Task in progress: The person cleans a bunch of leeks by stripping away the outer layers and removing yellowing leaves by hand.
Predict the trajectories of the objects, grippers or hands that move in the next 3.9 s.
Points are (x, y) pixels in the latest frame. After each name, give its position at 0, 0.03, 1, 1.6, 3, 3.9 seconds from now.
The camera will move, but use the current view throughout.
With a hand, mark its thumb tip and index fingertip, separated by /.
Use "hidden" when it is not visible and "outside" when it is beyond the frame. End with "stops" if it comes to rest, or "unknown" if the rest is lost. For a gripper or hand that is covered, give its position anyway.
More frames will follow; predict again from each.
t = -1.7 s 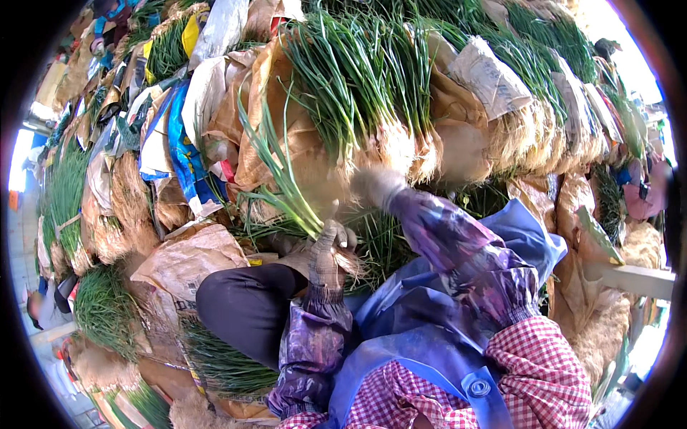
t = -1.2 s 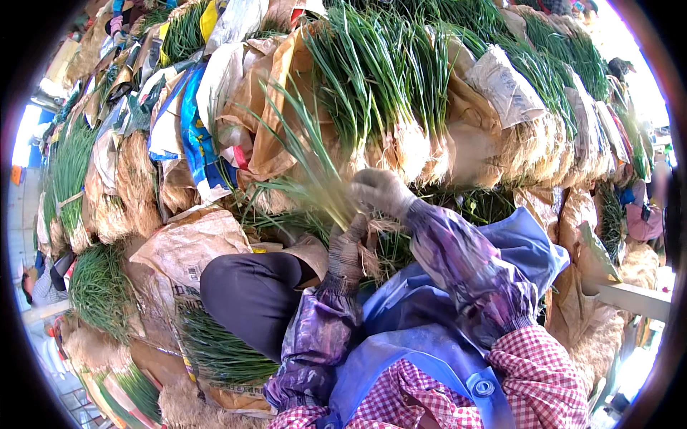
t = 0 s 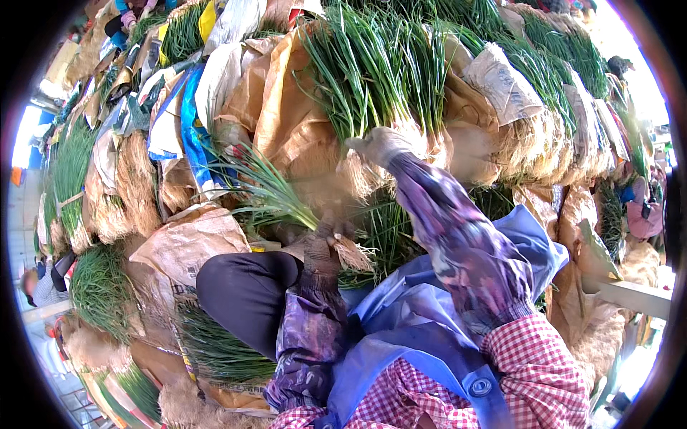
bunch of leeks: (292, 207) (292, 204) (324, 211) (286, 206) (324, 204) (301, 206)
left hand: (325, 212)/(332, 203) (328, 211)/(334, 205) (340, 243)/(356, 230) (334, 219)/(333, 219) (344, 226)/(353, 232) (336, 223)/(334, 215)
right hand: (355, 148)/(372, 152) (355, 145)/(372, 150) (384, 156)/(380, 158) (321, 168)/(330, 165) (380, 212)/(385, 210) (363, 168)/(369, 167)

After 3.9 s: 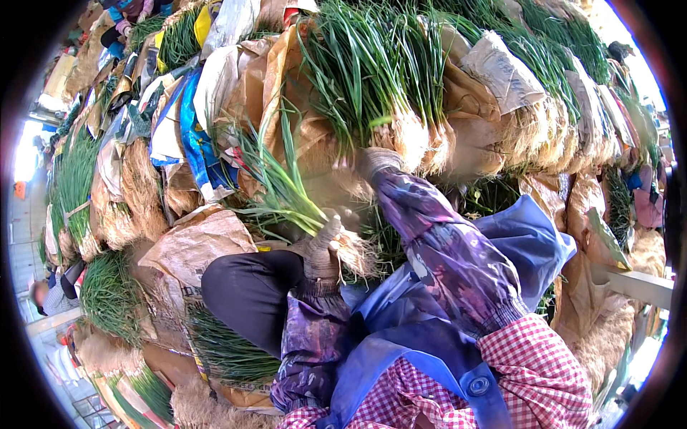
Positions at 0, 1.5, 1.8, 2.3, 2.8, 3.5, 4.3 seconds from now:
bunch of leeks: (298, 207) (276, 212) (285, 208) (298, 210) (303, 209) (280, 222) (276, 212)
left hand: (334, 222)/(332, 214) (297, 232)/(307, 235) (312, 226)/(318, 221) (343, 224)/(338, 222) (340, 223)/(340, 226) (309, 246)/(319, 250) (327, 222)/(321, 220)
right hand: (361, 165)/(367, 164) (368, 226)/(372, 221) (346, 182)/(351, 181) (339, 197)/(342, 199) (341, 208)/(339, 208) (382, 198)/(386, 199) (364, 185)/(373, 179)

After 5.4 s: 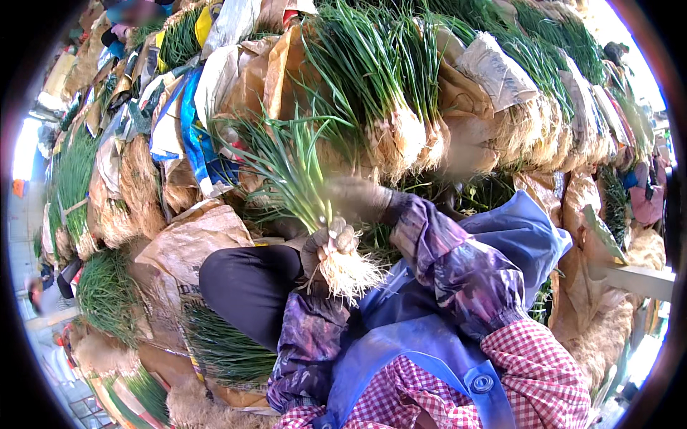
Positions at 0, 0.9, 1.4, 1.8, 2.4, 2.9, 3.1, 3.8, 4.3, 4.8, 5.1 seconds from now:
bunch of leeks: (307, 202) (322, 209) (321, 207) (305, 230) (311, 151) (363, 130) (330, 143) (320, 138) (317, 154) (338, 164) (309, 139)
left hand: (325, 233)/(331, 236) (335, 248)/(340, 242) (354, 240)/(358, 240) (322, 279)/(329, 265) (350, 168)/(347, 162) (389, 170)/(392, 167) (357, 180)/(360, 178) (350, 162)/(359, 164) (361, 176)/(358, 175) (370, 194)/(372, 199) (344, 169)/(348, 164)
right hand: (326, 190)/(328, 200) (320, 194)/(317, 197) (341, 197)/(350, 191) (372, 202)/(376, 204) (379, 150)/(381, 145) (399, 130)/(395, 132) (368, 142)/(351, 153) (396, 112)/(404, 113) (379, 162)/(387, 165) (371, 154)/(374, 156) (399, 114)/(398, 115)

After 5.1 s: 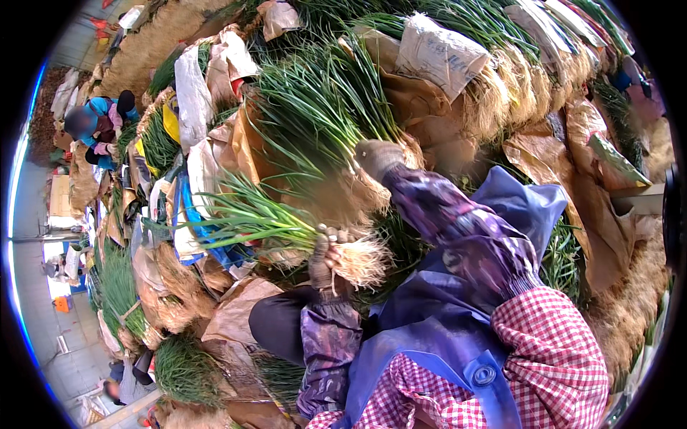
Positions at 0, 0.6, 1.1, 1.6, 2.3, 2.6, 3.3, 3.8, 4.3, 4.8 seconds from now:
bunch of leeks: (287, 227) (307, 220) (283, 226) (301, 218) (303, 232) (310, 227) (305, 234) (308, 233) (310, 230) (277, 236)
left hand: (323, 240)/(326, 232) (337, 225)/(342, 227) (314, 238)/(320, 232) (333, 225)/(341, 227) (328, 252)/(337, 242) (325, 254)/(337, 243) (324, 248)/(332, 238) (330, 251)/(337, 242) (350, 244)/(348, 242) (302, 248)/(309, 235)
right hand: (360, 156)/(362, 154) (327, 196)/(329, 200) (364, 216)/(370, 211) (343, 194)/(346, 191) (339, 221)/(338, 219) (316, 208)/(315, 216) (361, 195)/(357, 194) (325, 215)/(332, 215) (337, 218)/(341, 204) (381, 191)/(387, 189)

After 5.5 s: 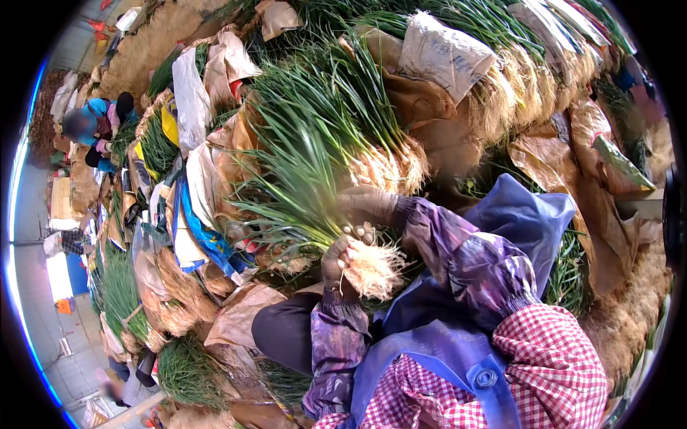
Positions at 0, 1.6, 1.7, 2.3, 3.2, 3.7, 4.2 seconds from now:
bunch of leeks: (317, 223) (304, 234) (305, 235) (299, 233) (303, 236) (287, 238) (294, 235)
left hand: (345, 237)/(351, 230) (322, 262)/(328, 255) (322, 263)/(327, 257) (320, 257)/(329, 253) (331, 247)/(343, 248) (315, 258)/(324, 241) (326, 249)/(337, 250)
right hand: (335, 200)/(335, 207) (322, 213)/(311, 226) (323, 214)/(312, 227) (349, 232)/(342, 222) (329, 224)/(330, 212) (379, 223)/(380, 215) (335, 212)/(337, 206)

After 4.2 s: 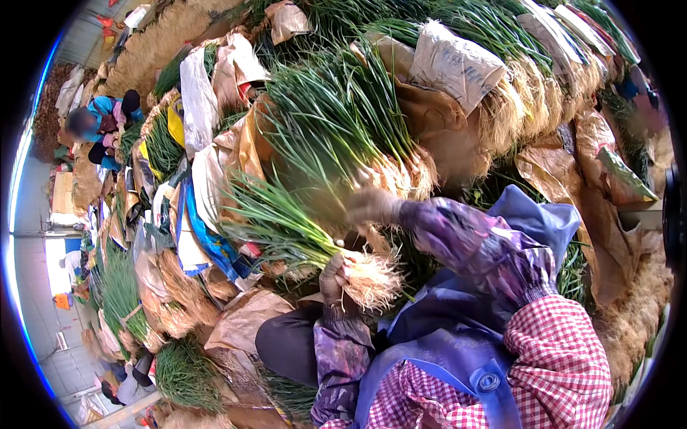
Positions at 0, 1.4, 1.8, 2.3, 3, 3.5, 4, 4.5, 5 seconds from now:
bunch of leeks: (303, 240) (310, 243) (312, 251) (309, 253) (300, 247) (315, 244) (310, 248) (301, 246) (309, 252)
left hand: (335, 255)/(346, 257) (334, 262)/(342, 261) (331, 265)/(342, 254) (326, 272)/(336, 257) (320, 267)/(334, 250) (329, 271)/(342, 259) (320, 270)/(339, 258) (323, 267)/(338, 250) (335, 267)/(346, 265)
right hand: (346, 218)/(347, 213) (341, 187)/(346, 185) (358, 201)/(360, 200) (336, 236)/(335, 240) (345, 197)/(353, 191) (346, 246)/(342, 239) (370, 208)/(375, 200) (348, 223)/(351, 216) (339, 243)/(341, 238)

